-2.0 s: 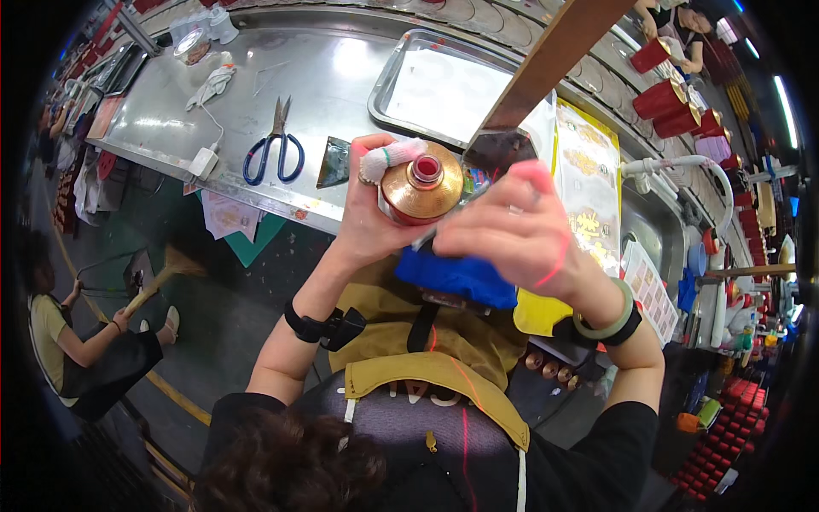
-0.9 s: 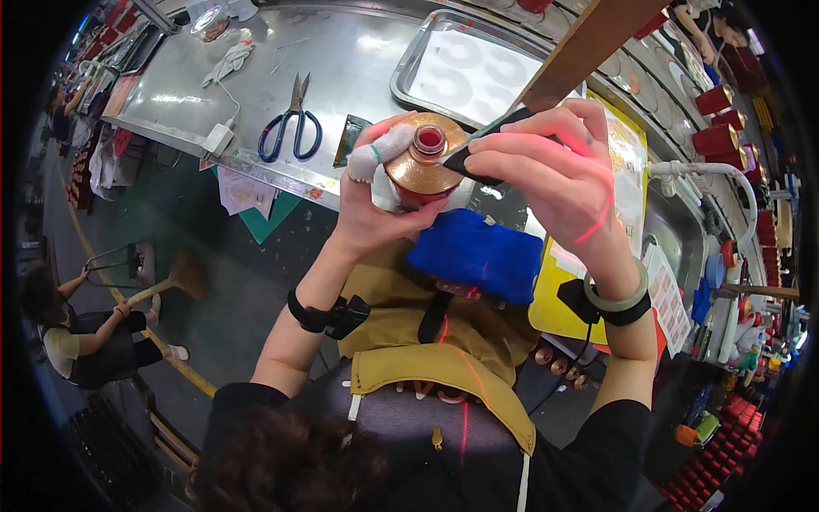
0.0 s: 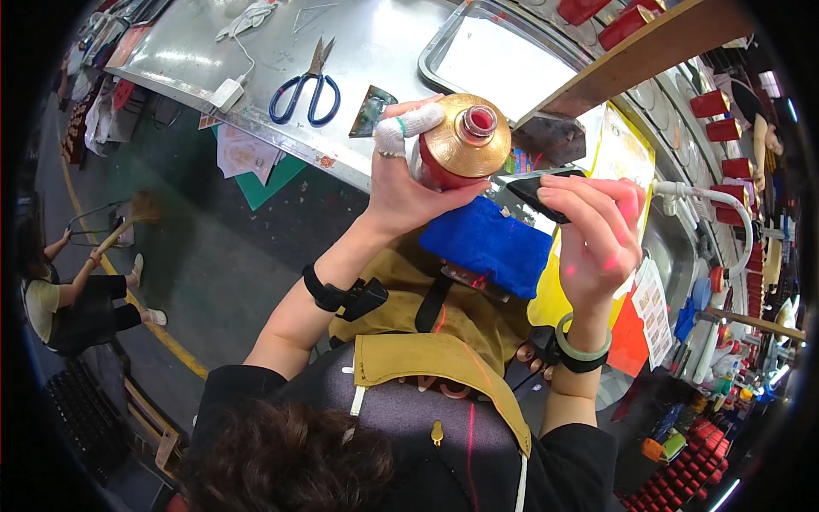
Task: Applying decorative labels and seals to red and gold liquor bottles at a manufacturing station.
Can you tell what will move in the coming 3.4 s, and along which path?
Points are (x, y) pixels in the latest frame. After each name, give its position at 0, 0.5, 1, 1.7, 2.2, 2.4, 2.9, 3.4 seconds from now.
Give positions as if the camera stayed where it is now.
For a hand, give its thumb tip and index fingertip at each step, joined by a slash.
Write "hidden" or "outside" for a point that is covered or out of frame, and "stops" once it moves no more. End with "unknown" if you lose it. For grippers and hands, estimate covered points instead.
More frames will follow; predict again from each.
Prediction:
red liquor bottle with gold top: (462, 143) (468, 147) (461, 147) (455, 144) (456, 148) (455, 131) (529, 232) (522, 204)
black-handled flat scraper: (537, 192) (449, 212) (495, 164) (524, 144) (516, 121) (561, 153) hidden hidden
left hand: (481, 184)/(441, 115) (498, 177)/(446, 116) (480, 200)/(460, 114) (480, 183)/(447, 112) (477, 188)/(446, 117) (481, 167)/(451, 93) (551, 181)/(530, 185) (543, 160)/(557, 139)
right hand: (550, 213)/(544, 194) (481, 242)/(467, 208) (511, 211)/(496, 186) (535, 138)/(536, 113) (515, 108)/(512, 91) (569, 135)/(568, 120) (563, 216)/(574, 188) (543, 187)/(562, 167)

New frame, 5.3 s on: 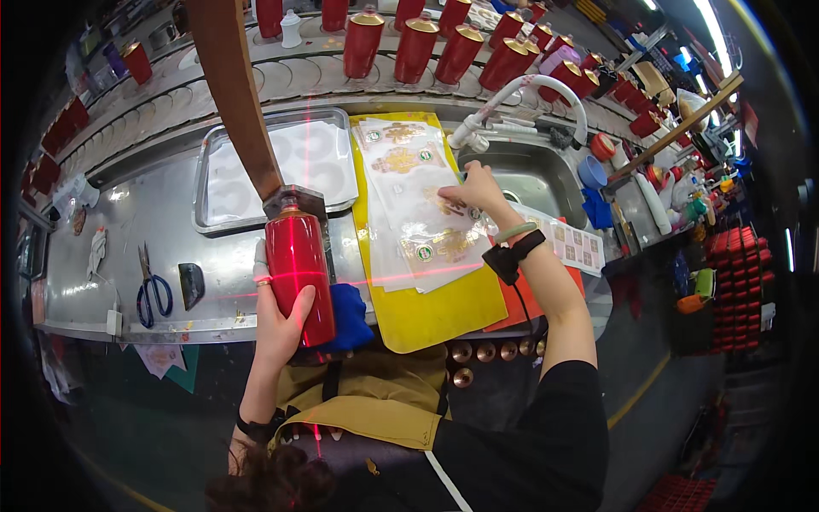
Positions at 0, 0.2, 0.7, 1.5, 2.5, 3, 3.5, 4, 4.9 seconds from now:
red liquor bottle with gold top: (299, 274) (299, 273) (299, 277) (305, 271) (307, 278) (318, 267) (323, 266) (322, 267) (304, 275)
black-handled flat scraper: hidden hidden hidden (446, 201) (348, 224) (368, 200) (361, 211) (360, 212) hidden
gold decal label with round seal: (450, 204) (471, 206) (488, 187) (405, 199) (304, 274) (314, 251) (319, 252) (319, 255) (297, 266)
left hand: (307, 288)/(266, 243) (308, 288)/(267, 242) (309, 293)/(264, 244) (330, 284)/(284, 242) (268, 260)/(242, 228) (325, 285)/(286, 250) (337, 292)/(303, 264) (334, 293)/(300, 261) (312, 297)/(296, 258)
right hand: (436, 198)/(466, 173) (448, 192)/(463, 179) (483, 176)/(489, 169) (413, 193)/(413, 189) (313, 236)/(315, 203) (331, 199)/(336, 181) (333, 205)/(332, 197) (323, 209)/(329, 196) (311, 232)/(314, 210)

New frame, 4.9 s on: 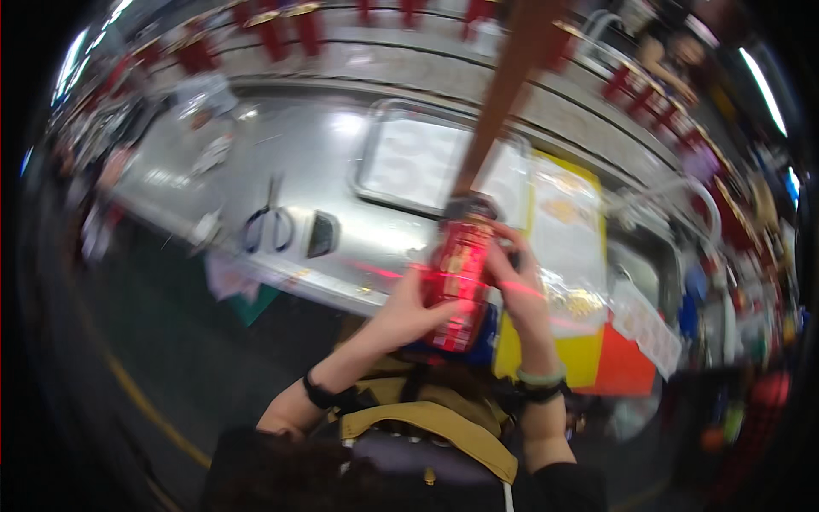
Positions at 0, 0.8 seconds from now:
right hand: (484, 246)/(487, 226) (468, 239)/(482, 220)

